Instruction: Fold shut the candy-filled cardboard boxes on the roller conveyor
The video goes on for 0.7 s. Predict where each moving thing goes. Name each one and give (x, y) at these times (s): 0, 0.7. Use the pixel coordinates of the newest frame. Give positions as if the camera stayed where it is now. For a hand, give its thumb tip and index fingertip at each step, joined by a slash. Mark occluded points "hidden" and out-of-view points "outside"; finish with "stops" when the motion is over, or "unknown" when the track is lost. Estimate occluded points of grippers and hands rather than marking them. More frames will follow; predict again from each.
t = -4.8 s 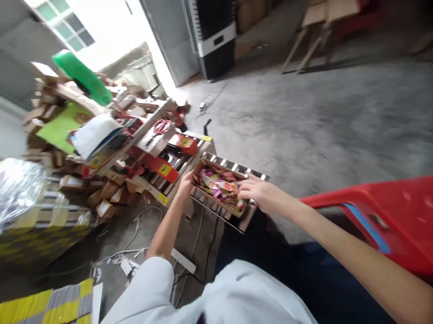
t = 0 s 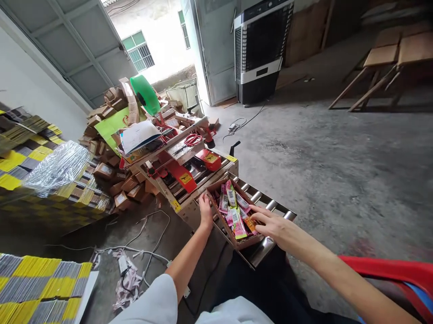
candy-filled cardboard box: (235, 212) (243, 217)
right hand: (263, 225)/(258, 235) (224, 213)/(217, 201)

